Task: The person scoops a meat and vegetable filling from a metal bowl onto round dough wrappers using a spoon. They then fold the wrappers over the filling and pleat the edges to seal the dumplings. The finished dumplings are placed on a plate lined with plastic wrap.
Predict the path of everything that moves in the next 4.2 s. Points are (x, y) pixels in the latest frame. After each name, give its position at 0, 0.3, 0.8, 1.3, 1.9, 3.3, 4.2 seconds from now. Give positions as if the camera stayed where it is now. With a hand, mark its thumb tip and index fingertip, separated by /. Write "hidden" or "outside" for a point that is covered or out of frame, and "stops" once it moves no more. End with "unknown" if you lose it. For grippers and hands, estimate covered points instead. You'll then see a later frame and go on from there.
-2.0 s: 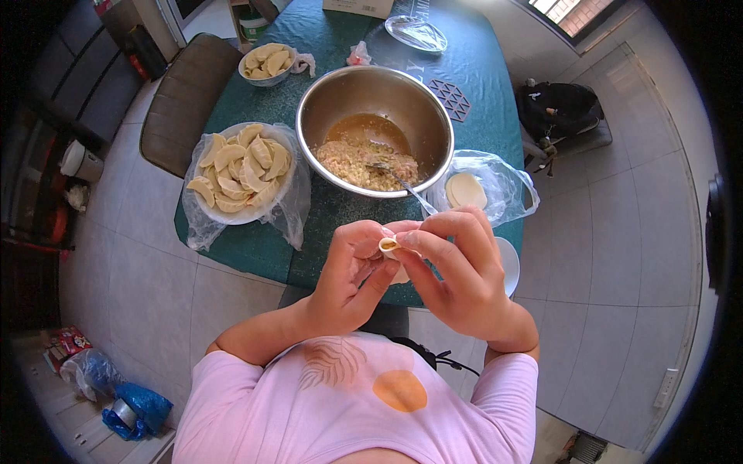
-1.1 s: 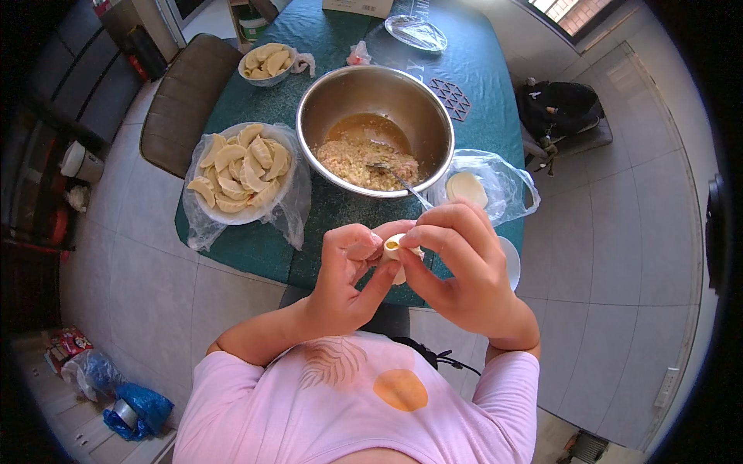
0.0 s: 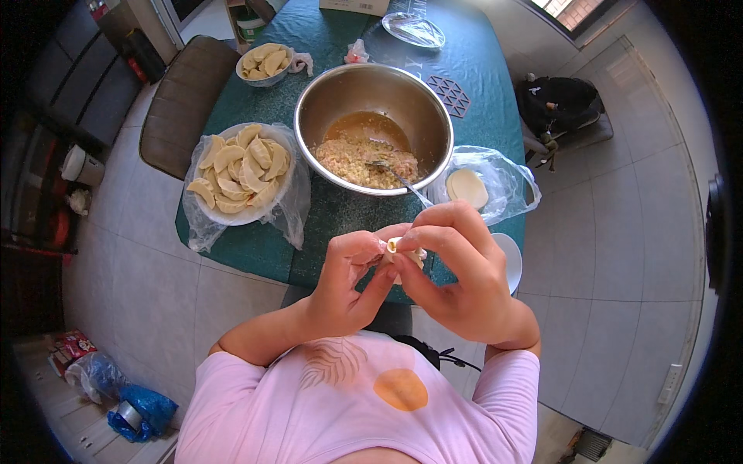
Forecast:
pleated dumpling: (401, 255) (399, 257) (398, 256) (383, 233) (401, 265) (392, 304) (383, 296)
left hand: (392, 273)/(384, 250) (392, 275)/(383, 252) (389, 273)/(380, 244) (370, 233)/(367, 199) (368, 269)/(370, 250) (377, 301)/(385, 294) (381, 304)/(389, 271)
right hand: (404, 265)/(410, 243) (405, 268)/(407, 243) (403, 264)/(407, 240) (409, 275)/(431, 224) (406, 279)/(420, 249) (386, 316)/(390, 289) (387, 310)/(386, 283)

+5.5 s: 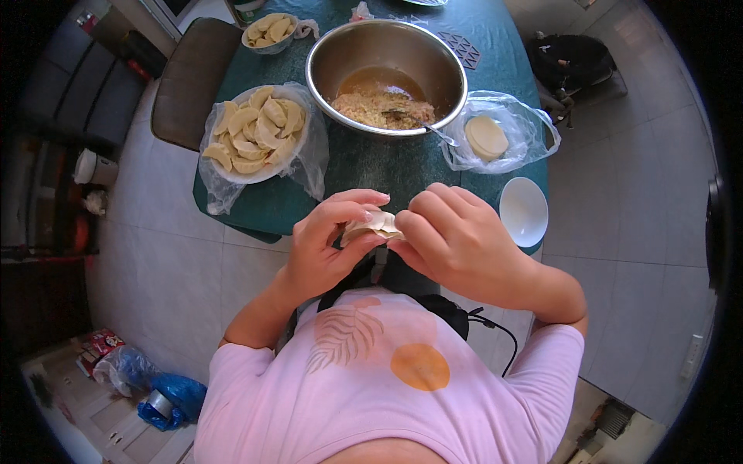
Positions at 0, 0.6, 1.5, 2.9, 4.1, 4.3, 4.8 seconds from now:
pleated dumpling: (373, 226) (370, 220) (428, 214) (512, 230) (503, 239) (494, 251) (460, 278)
left hand: (376, 239)/(365, 213) (368, 229)/(378, 202) (437, 228)/(441, 189) (513, 235)/(515, 218) (501, 249)/(507, 233) (493, 263)/(500, 248) (456, 290)/(466, 263)
right hand: (406, 244)/(412, 227) (420, 226)/(413, 211) (456, 219)/(463, 204) (541, 239)/(532, 226) (517, 254)/(526, 235) (513, 267)/(523, 247) (477, 293)/(488, 277)

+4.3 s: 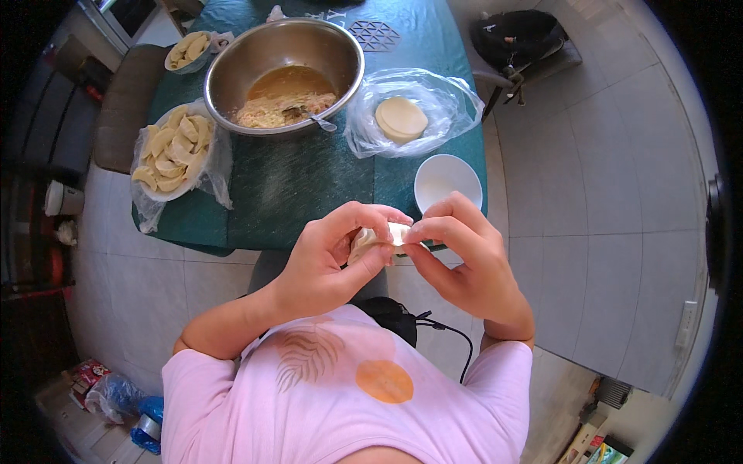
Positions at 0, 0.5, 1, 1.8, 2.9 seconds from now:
pleated dumpling: (381, 239) (332, 274) (295, 219) (164, 173) hidden
left hand: (384, 254)/(387, 235) (337, 287)/(334, 256) (296, 237)/(290, 202) (170, 178)/(163, 167) (136, 188)/(142, 188)
right hand: (413, 256)/(416, 231) (357, 291)/(356, 271) (350, 227)/(339, 196) (188, 218)/(184, 199) (176, 200)/(180, 205)

